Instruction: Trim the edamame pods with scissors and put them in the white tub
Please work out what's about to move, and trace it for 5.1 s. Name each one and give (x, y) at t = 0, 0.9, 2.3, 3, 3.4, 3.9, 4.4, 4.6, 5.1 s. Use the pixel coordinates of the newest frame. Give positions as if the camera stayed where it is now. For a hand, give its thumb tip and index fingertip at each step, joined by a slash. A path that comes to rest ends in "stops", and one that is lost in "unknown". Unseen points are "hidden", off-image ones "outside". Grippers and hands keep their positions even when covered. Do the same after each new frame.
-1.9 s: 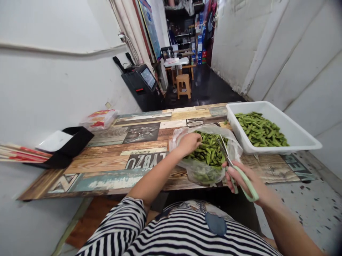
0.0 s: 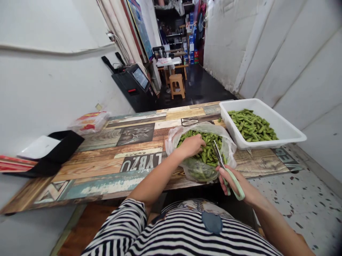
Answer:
scissors with pale green handles: (223, 166) (218, 167) (217, 167) (217, 167) (217, 167) (221, 169) (218, 170) (217, 171) (219, 167)
left hand: (203, 149)/(206, 148) (203, 138)/(199, 141) (203, 151)/(201, 151) (203, 146)/(198, 147) (197, 144)/(195, 145) (202, 157)/(199, 160) (201, 156)/(196, 159) (202, 158)/(197, 162) (209, 148)/(202, 150)
right hand: (218, 168)/(219, 177) (214, 169)/(213, 175) (212, 170)/(213, 179) (213, 169)/(217, 182) (211, 170)/(215, 180) (217, 172)/(214, 176) (213, 175)/(212, 177) (212, 177)/(215, 182) (216, 169)/(213, 179)

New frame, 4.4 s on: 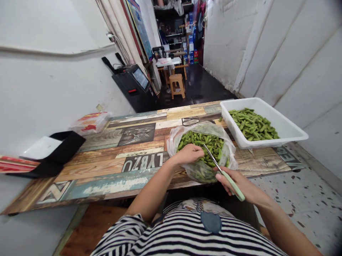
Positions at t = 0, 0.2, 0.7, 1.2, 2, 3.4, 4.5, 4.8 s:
scissors with pale green handles: (219, 169) (219, 170) (220, 166) (221, 166) (222, 167) (236, 164) (224, 167) (223, 167)
left hand: (203, 155)/(197, 158) (203, 157)/(198, 161) (210, 147)/(204, 149) (197, 145)/(201, 146) (209, 154)/(207, 156) (222, 156)/(218, 156) (208, 155)/(206, 153) (209, 147)/(203, 147)
right hand: (214, 174)/(214, 177) (213, 176)/(217, 181) (217, 168)/(214, 178) (217, 169)/(221, 180) (217, 171)/(218, 177) (231, 164)/(227, 170) (219, 170)/(219, 175) (219, 170)/(220, 181)

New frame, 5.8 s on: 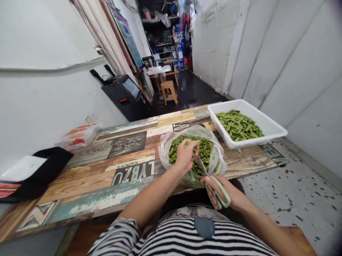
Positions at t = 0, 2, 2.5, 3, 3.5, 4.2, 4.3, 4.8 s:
scissors with pale green handles: (207, 176) (216, 157) (220, 155) (207, 171) (190, 166) (189, 163) (189, 157) (218, 154)
clear plastic bag of edamame pods: (192, 154) (189, 152) (185, 150) (187, 151) (187, 151) (187, 151) (186, 152) (190, 147)
left hand: (200, 142)/(195, 145) (182, 144)/(188, 142) (203, 164)/(203, 166) (197, 156)/(192, 155) (177, 150)/(175, 151) (167, 153)/(166, 154) (169, 161)/(171, 160) (177, 152)/(179, 156)
right hand: (204, 176)/(207, 189) (208, 162)/(210, 158) (211, 158)/(213, 156) (201, 175)/(202, 176) (183, 171)/(188, 175) (183, 167)/(183, 163) (192, 160)/(189, 153) (214, 155)/(216, 152)

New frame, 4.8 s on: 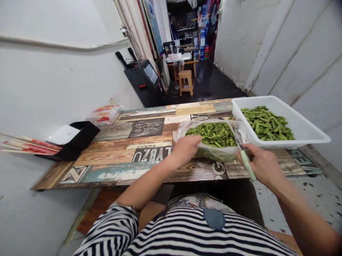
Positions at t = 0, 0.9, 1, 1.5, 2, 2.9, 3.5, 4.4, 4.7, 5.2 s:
scissors with pale green handles: (242, 151) (228, 141) (238, 143) (234, 152) (231, 156) (226, 161) (228, 161) (229, 161) (227, 159) (234, 157)
clear plastic bag of edamame pods: (211, 139) (208, 146) (210, 143) stops
left hand: (197, 142)/(198, 146) (196, 134)/(195, 132) (190, 134)/(190, 130) (206, 139)/(209, 137) (216, 147)/(216, 148) (216, 138)/(207, 141) (211, 135)/(209, 136) (220, 146)/(214, 148) (220, 136)/(212, 138) (211, 133)/(208, 134)
right hand: (238, 151)/(239, 148) (220, 141)/(219, 138) (228, 142)/(227, 139) (225, 156)/(224, 152) unknown

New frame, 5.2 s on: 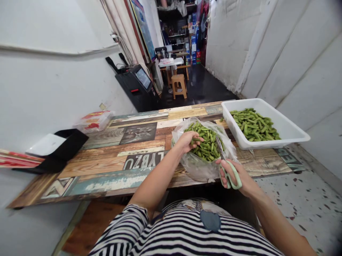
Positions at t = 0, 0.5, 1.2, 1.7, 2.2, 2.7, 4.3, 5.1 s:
scissors with pale green handles: (224, 159) (227, 163) (221, 162) (225, 162) (227, 163) (221, 162) (227, 169) (226, 169)
left hand: (202, 136)/(199, 138) (215, 146)/(213, 147) (210, 144)/(207, 144) (206, 138)/(204, 138) (212, 140)/(209, 141) (211, 148)/(206, 153) unknown
right hand: (219, 160)/(220, 167) (223, 164)/(225, 174) (220, 162)/(215, 168) (221, 162)/(218, 166) (223, 164)/(224, 173) (214, 164)/(221, 174) (226, 169)/(220, 174) (223, 171)/(221, 176)

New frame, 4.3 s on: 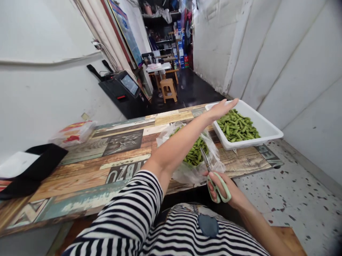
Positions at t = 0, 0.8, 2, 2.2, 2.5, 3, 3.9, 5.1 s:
right hand: (208, 172)/(205, 177) (205, 175)/(205, 179) (200, 171)/(201, 174) (208, 169)/(204, 172) (205, 173)/(204, 178) (199, 175)/(205, 183) (198, 171)/(201, 179) (198, 173)/(204, 185)

